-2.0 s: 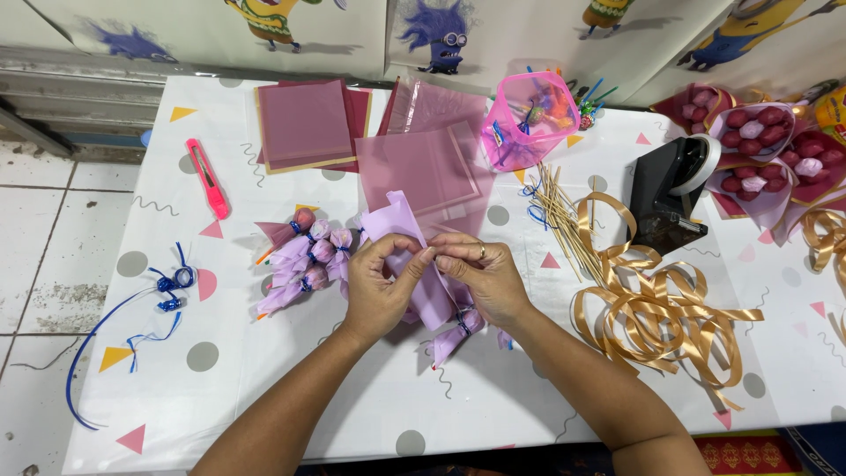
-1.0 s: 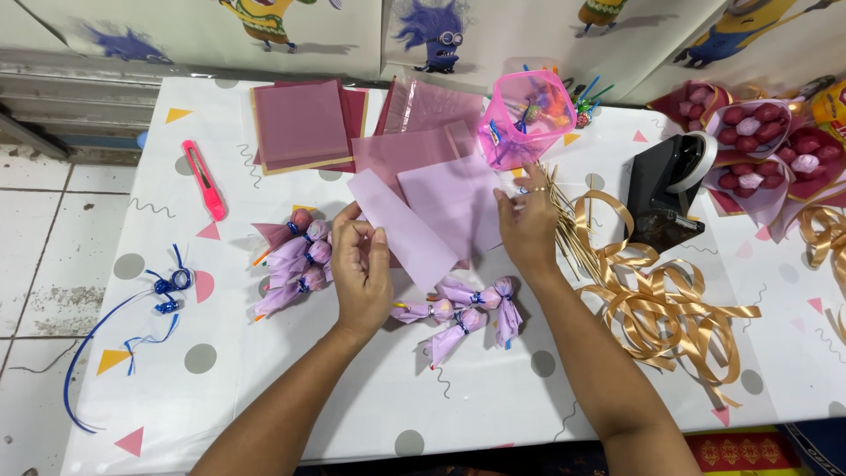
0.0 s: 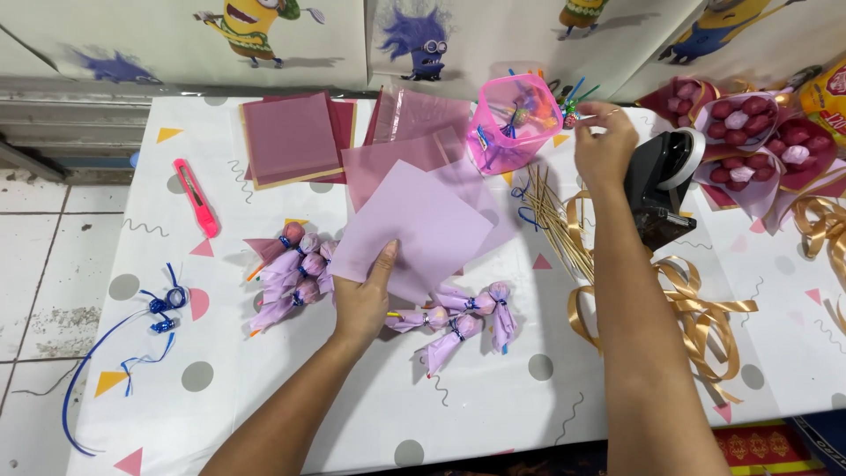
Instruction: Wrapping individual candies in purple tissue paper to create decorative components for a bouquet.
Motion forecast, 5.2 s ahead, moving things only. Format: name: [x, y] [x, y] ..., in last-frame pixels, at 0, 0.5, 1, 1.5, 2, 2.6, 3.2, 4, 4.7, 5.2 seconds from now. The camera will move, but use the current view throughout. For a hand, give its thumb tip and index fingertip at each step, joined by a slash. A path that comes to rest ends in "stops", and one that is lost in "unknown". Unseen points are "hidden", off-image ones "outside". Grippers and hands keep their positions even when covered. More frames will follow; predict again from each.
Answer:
lilac tissue paper sheet: [412, 230] [411, 231] [401, 224] [424, 247] [425, 252] [428, 240] [425, 233] [413, 231] stops
lollipop with yellow stick: hidden [560, 144] [498, 224] [449, 246] [460, 259] [420, 251] [419, 249] hidden hidden hidden
left hand: [395, 242]/[387, 226] [393, 244]/[386, 230] [377, 244]/[382, 229] [298, 267]/[426, 212] [416, 252]/[412, 225] [417, 255]/[403, 219] [390, 241]/[394, 222] [405, 242]/[394, 220] stops
right hand: [581, 125]/[578, 110] [554, 153]/[568, 141] [488, 235]/[505, 222] [442, 253]/[455, 245] [433, 258]/[444, 254] [464, 236]/[453, 237] [444, 251]/[453, 244] [470, 243]/[455, 239] [460, 249]/[445, 253] [441, 258]/[443, 253]

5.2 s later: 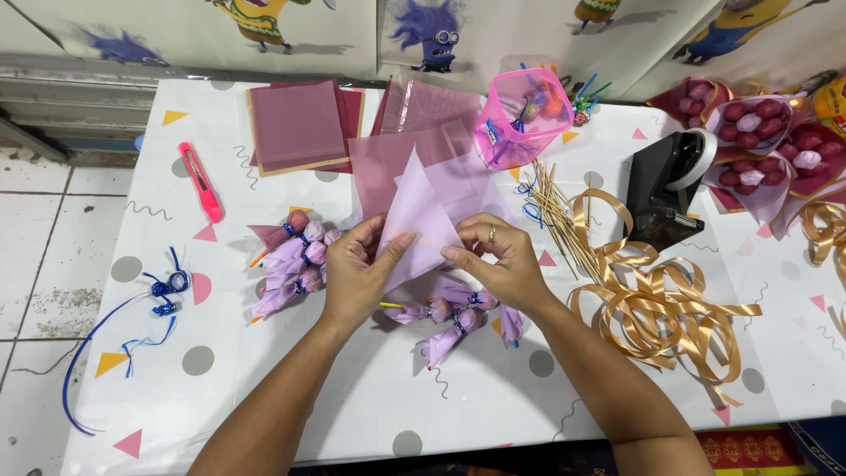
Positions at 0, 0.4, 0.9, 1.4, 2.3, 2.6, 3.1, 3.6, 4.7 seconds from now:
lilac tissue paper sheet: [418, 225] [424, 233] [428, 230] [434, 277] [428, 273] [426, 272] [437, 273] [434, 270] [444, 291]
lollipop with yellow stick: hidden hidden hidden hidden [428, 265] [425, 263] [436, 262] [430, 257] [446, 275]
left hand: [415, 235]/[404, 213] [422, 244]/[412, 217] [417, 244]/[403, 213] [437, 281]/[433, 253] [430, 274]/[433, 249] [428, 270]/[430, 247] [433, 272]/[432, 250] [417, 268]/[427, 257] [452, 280]/[455, 296]
right hand: [446, 250]/[448, 245] [439, 253]/[440, 230] [447, 251]/[449, 244] [435, 271]/[433, 238] [445, 270]/[444, 268] [438, 267]/[436, 267] [446, 270]/[438, 261] [444, 267]/[446, 265] [456, 279]/[442, 254]

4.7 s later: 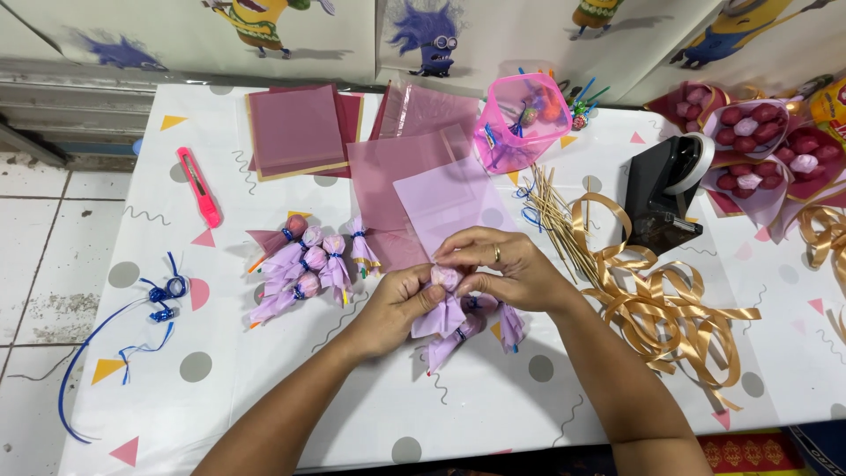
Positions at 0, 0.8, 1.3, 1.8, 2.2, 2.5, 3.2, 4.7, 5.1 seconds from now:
lilac tissue paper sheet: [443, 296] [448, 304] [458, 300] [457, 293] [453, 295] [455, 303] [431, 271] [427, 258] [414, 251]
lollipop with yellow stick: [444, 280] [453, 300] [459, 299] [458, 290] [455, 291] [457, 299] [433, 269] [427, 257] [415, 247]
blue twist tie: hidden hidden hidden hidden hidden hidden [514, 112] [408, 250] [422, 263]
left hand: [451, 286]/[454, 301] [451, 296]/[444, 320] [465, 299]/[467, 312] [459, 285]/[450, 316] [446, 284]/[445, 310] [452, 294]/[450, 322] [433, 275]/[423, 299] [424, 266]/[427, 278] [417, 255]/[418, 258]
right hand: [455, 285]/[440, 259] [458, 309]/[443, 292] [464, 303]/[441, 292] [459, 300]/[439, 277] [455, 311]/[432, 279] [456, 312]/[441, 285] [522, 119]/[521, 109] [443, 260]/[453, 245] [432, 275]/[438, 265]

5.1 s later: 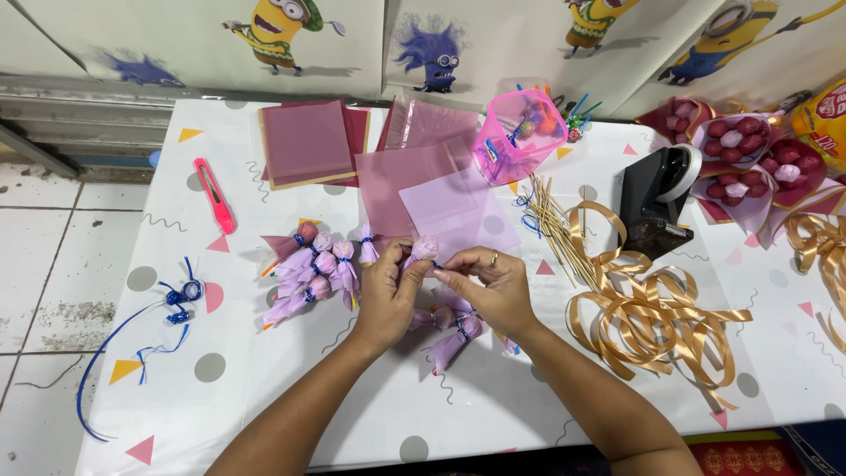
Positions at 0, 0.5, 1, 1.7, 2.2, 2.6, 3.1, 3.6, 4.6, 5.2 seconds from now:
lilac tissue paper sheet: [423, 253] [438, 280] [466, 292] [466, 276] [456, 285] [439, 270] [431, 262] [427, 249] [424, 251] [416, 248]
lollipop with yellow stick: [424, 249] [446, 268] [471, 289] [469, 274] [458, 285] [442, 269] [432, 261] [427, 247] [425, 244] [415, 240]
blue twist tie: [431, 263] hidden hidden [460, 264] [444, 284] [429, 275] [429, 274] [422, 260] [427, 258] [425, 250]
left hand: [427, 256]/[427, 259] [446, 279]/[443, 298] [459, 288]/[455, 311] [450, 282]/[459, 272] [452, 286]/[453, 295] [433, 276]/[438, 285] [418, 263]/[429, 277] [419, 263]/[419, 244] [424, 254]/[408, 235] [412, 249]/[417, 241]
right hand: [440, 276]/[446, 266] [445, 270]/[445, 280] [455, 272]/[457, 277] [462, 249]/[456, 250] [461, 272]/[463, 283] [453, 269]/[466, 285] [438, 285]/[445, 301] [432, 267]/[429, 273] [434, 249]/[436, 267] [429, 254]/[431, 245]

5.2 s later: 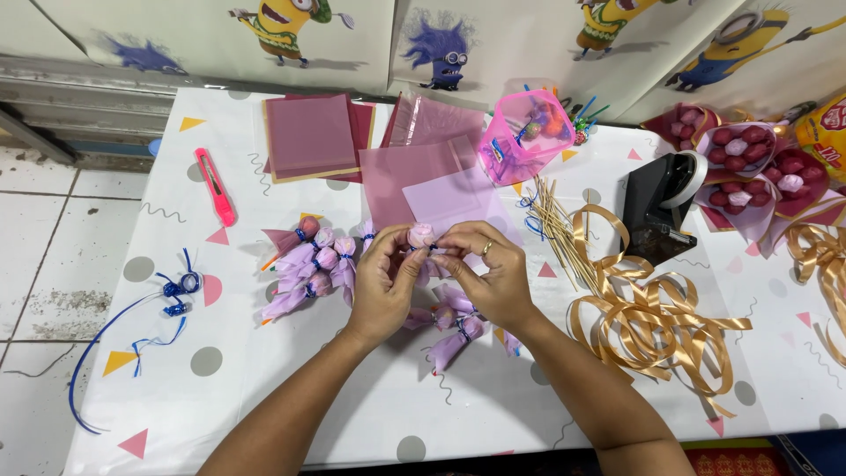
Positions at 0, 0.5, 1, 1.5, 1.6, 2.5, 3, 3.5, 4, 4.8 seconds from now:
lilac tissue paper sheet: [422, 246] [432, 252] [440, 259] [432, 257] [432, 257] [429, 266] [437, 264] [451, 247] [432, 280] [443, 250]
lollipop with yellow stick: [422, 238] [432, 246] [440, 255] [430, 250] [431, 250] [428, 256] [433, 256] [455, 261] [430, 277] [443, 247]
blue twist tie: [431, 249] [437, 261] hidden hidden hidden [436, 265] [442, 265] [454, 255] [438, 259] [438, 257]
left hand: [418, 247]/[423, 239] [428, 256]/[432, 245] [438, 267]/[432, 225] [432, 262]/[428, 235] [433, 262]/[429, 234] [432, 257]/[437, 231] [433, 267]/[428, 235] [433, 290]/[447, 278] [431, 278]/[437, 270] [436, 263]/[433, 244]
right hand: [435, 253]/[438, 243] [439, 260]/[443, 257] [448, 263]/[447, 267] [446, 255]/[448, 262] [447, 254]/[448, 260] [444, 263]/[445, 266] [450, 255]/[448, 262] [469, 241]/[465, 249] [446, 256]/[444, 265] [447, 249]/[440, 252]

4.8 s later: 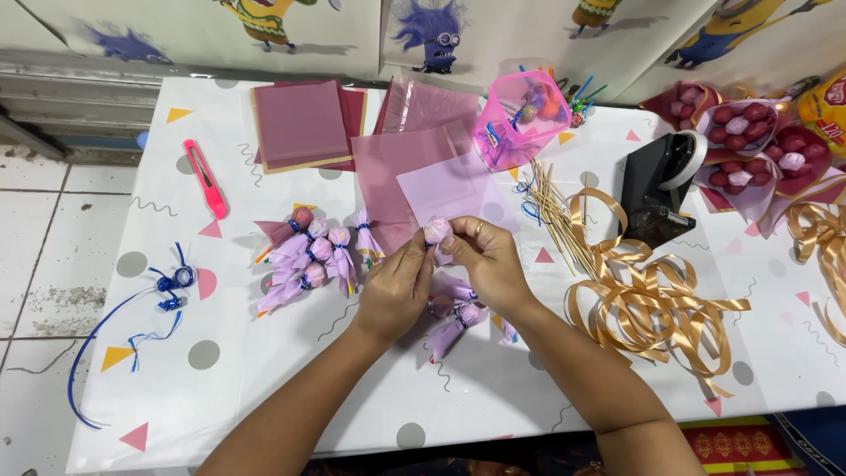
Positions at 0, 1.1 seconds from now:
lilac tissue paper sheet: [438, 238] [466, 276]
lollipop with yellow stick: [438, 234] [474, 275]
blue twist tie: [432, 245] [475, 276]
left hand: [430, 251]/[427, 231] [414, 332]/[425, 304]
right hand: [442, 237]/[434, 240] [484, 282]/[479, 261]

